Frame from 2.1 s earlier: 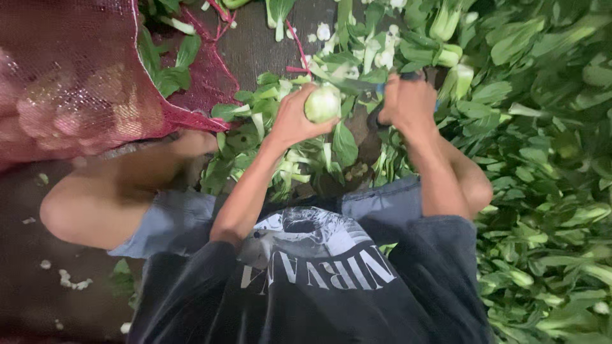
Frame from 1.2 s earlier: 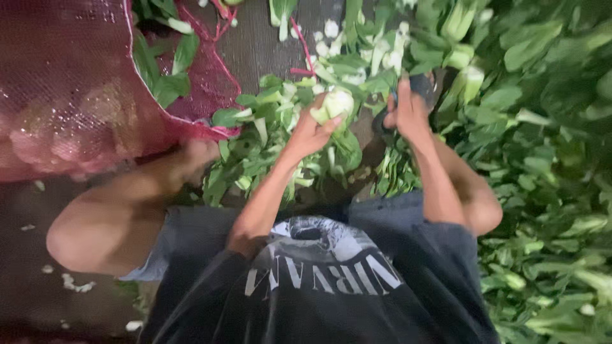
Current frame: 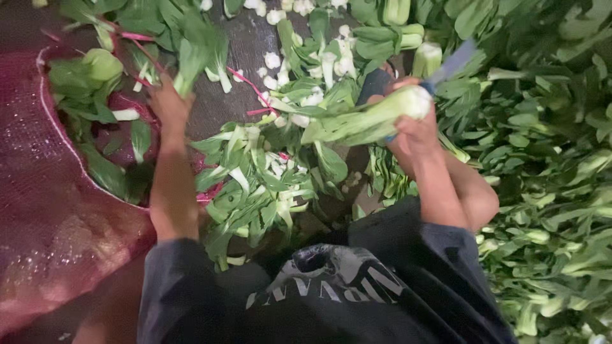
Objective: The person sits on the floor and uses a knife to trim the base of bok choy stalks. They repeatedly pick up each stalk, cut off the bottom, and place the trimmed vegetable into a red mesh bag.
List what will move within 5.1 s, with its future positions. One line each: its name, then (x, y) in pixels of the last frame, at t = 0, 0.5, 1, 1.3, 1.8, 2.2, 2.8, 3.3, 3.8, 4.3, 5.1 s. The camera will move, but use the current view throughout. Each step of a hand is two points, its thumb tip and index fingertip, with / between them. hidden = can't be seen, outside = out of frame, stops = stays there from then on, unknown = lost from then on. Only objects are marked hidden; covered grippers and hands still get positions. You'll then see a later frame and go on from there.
blue-handled knife: (435, 81) (344, 144) (354, 141) (324, 181) (554, 124) (498, 114) (490, 132) (453, 137) (315, 154) stops
bok choy with long pale stalks: (373, 118) (334, 159) (336, 155) (303, 197) hidden hidden hidden hidden hidden hidden hidden
small bok choy: (192, 59) (249, 160) (269, 161) hidden hidden hidden hidden hidden hidden hidden hidden
bok choy with thick base: (94, 69) (94, 69) (94, 69) (94, 69) (94, 69) (77, 49) (251, 137) (262, 127) (277, 151) (283, 152) (286, 155)
left hand: (196, 89)/(165, 62) (267, 143)/(236, 116) (278, 146)/(256, 130) (262, 158)/(247, 157) (160, 109)/(141, 107) (63, 31)/(18, 55) (277, 184)/(267, 161) (278, 133)/(251, 120) (302, 168)/(265, 135) (296, 167)/(269, 141) (303, 171)/(274, 142)
right hand: (398, 122)/(397, 85) (322, 168)/(330, 139) (322, 172)/(329, 141) (313, 202)/(309, 173) (571, 119)/(562, 112) (536, 85)/(522, 86) (507, 118)/(495, 121) (447, 130)/(443, 118) (326, 144)/(334, 150) (320, 151)/(328, 154) (324, 147)/(333, 152)

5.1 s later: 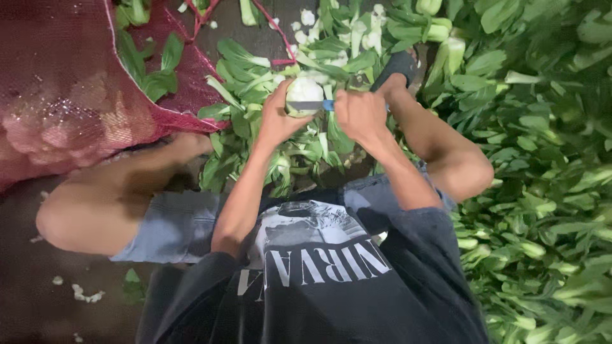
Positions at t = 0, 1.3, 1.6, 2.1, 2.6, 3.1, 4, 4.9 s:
blue-handled knife: (329, 105) (491, 54) (480, 62) (478, 54) (484, 52) (484, 61) (443, 88) (324, 114)
slim bok choy: hidden hidden hidden hidden hidden hidden (283, 127) (302, 110)
large leafy bok choy: hidden hidden hidden hidden hidden (234, 28) (247, 100) (247, 100)
red mesh bag: (86, 86) (86, 86) (60, 95) (53, 89) (78, 93) (84, 106) stops
left hand: (316, 115)/(296, 79) (114, 9)/(123, 6) (116, 17)/(128, 22) (124, 10)/(130, 23) (205, 54)/(187, 59) (238, 34)/(222, 34) (279, 118)/(279, 104) (310, 127)/(308, 105)
right hand: (341, 94)/(348, 105) (525, 18)/(507, 28) (516, 31)/(506, 49) (510, 21)/(499, 30) (514, 21)/(504, 25) (506, 34)/(494, 35) (443, 72)/(434, 78) (333, 102)/(340, 116)

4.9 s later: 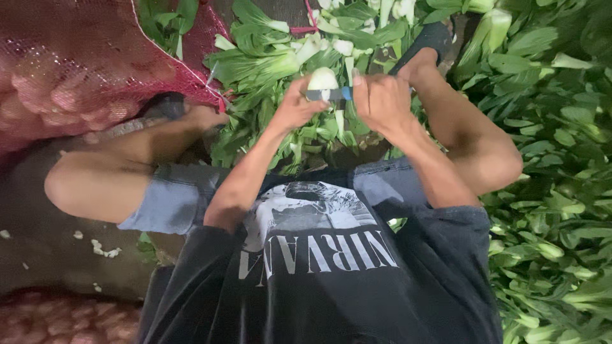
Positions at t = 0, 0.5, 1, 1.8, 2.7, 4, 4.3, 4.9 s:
blue-handled knife: (346, 93) (367, 81) (574, 171) (341, 87) hidden (554, 55) (556, 50) (550, 53)
slim bok choy: (322, 86) (343, 100) hidden hidden hidden hidden hidden hidden
large leafy bok choy: (263, 69) (263, 69) (275, 62) (312, 76) (323, 85) hidden hidden hidden
left hand: (329, 105)/(329, 80) (333, 87)/(340, 65) (300, 79)/(283, 34) (319, 94)/(309, 58) (270, 45)/(283, 51) (172, 27)/outside (156, 15)/(136, 8) (213, 19)/(204, 13)
right hand: (357, 80)/(363, 95) (354, 84)/(358, 75) outside/(597, 151) (356, 68)/(362, 85) (345, 60)/(337, 62) (392, 34)/(386, 42) (395, 24)/(387, 32) (608, 20)/(587, 22)

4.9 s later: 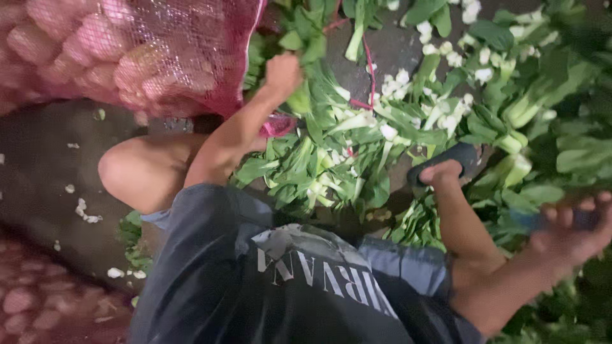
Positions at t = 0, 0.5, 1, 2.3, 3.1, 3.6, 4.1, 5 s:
blue-handled knife: (559, 220) (532, 222) (505, 222) (376, 188) (506, 210) (398, 185) (372, 180) hidden
slender bok choy: hidden (303, 152) (312, 180) (359, 176) (459, 208) (386, 191) (371, 193) (381, 203)
bok choy with white base: hidden hidden (319, 148) hidden (325, 148) (350, 151) (360, 165) (383, 178)
left hand: (299, 70)/(294, 63) (292, 119)/(281, 106) (324, 208)/(314, 188) (360, 195)/(364, 162) (322, 167)/(340, 150) (359, 175)/(352, 136) (361, 187)/(357, 163) (325, 175)/(323, 162)
right hand: (611, 216)/(595, 211) (575, 220)/(561, 209) (544, 218)/(522, 217) (391, 182)/(392, 195) (468, 204)/(480, 193) (377, 196)/(399, 181) (367, 195)/(388, 176) (410, 189)/(408, 181)

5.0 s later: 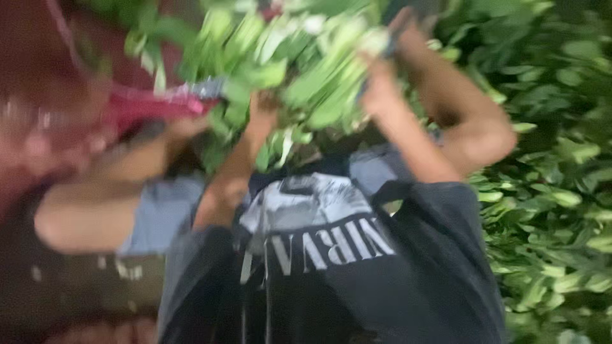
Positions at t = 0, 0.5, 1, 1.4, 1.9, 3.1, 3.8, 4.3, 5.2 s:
blue-handled knife: hidden hidden (348, 68) (329, 75) (370, 45) hidden (326, 57) (349, 53) (412, 4)
bok choy with round base: (260, 78) (267, 89) (303, 66) (304, 61) (307, 69) hidden hidden hidden hidden
light green bok choy: hidden hidden hidden hidden hidden (264, 73) (303, 50) (304, 59) (366, 80)
plump bok choy: (212, 33) (212, 33) (212, 33) (212, 33) (212, 33) (212, 33) (212, 33) (212, 33) (204, 21)
left hand: (284, 104)/(275, 93) (286, 103)/(280, 73) (323, 88)/(302, 48) (313, 84)/(302, 48) (324, 93)/(305, 63) (283, 82)/(271, 50) (314, 76)/(297, 40) (315, 82)/(301, 52) (231, 11)/outside
right hand: (358, 56)/(354, 49) outside (363, 60)/(362, 73) (339, 59)/(345, 71) (378, 31)/(379, 48) unknown

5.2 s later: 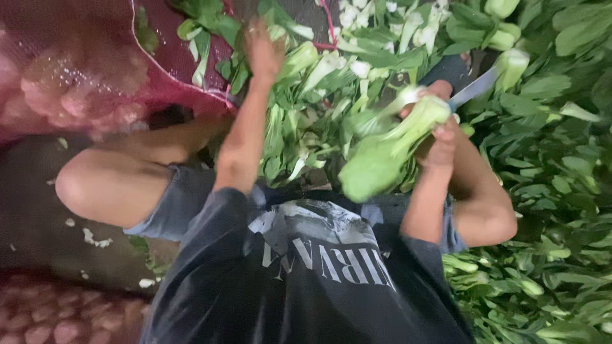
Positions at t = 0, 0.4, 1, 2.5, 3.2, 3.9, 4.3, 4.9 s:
blue-handled knife: (459, 98) (416, 86) (357, 112) (363, 85) (361, 96) (360, 105) (346, 77) (333, 53)
light green bok choy: (397, 145) (364, 134) (359, 122) hidden (299, 135) (348, 79) (347, 44) hidden
plump bok choy: (266, 40) (276, 51) (336, 121) (320, 120) (290, 132) (333, 54) (333, 13) hidden
green bok choy: (296, 61) (296, 61) (296, 61) (296, 61) (296, 61) (296, 61) (296, 61) (275, 53)
left hand: (290, 36)/(266, 13) (289, 52)/(264, 16) (344, 122)/(332, 68) (329, 129)/(330, 78) (284, 77)/(285, 76) (312, 120)/(292, 108) (292, 80)/(284, 79) (285, 64)/(273, 38)
right hand: (433, 129)/(423, 96) (387, 121)/(382, 90) (345, 131)/(369, 99) (353, 104)/(373, 69) (335, 109)/(323, 100) (378, 47)/(371, 51) (366, 3)/(376, 21) (302, 3)/outside

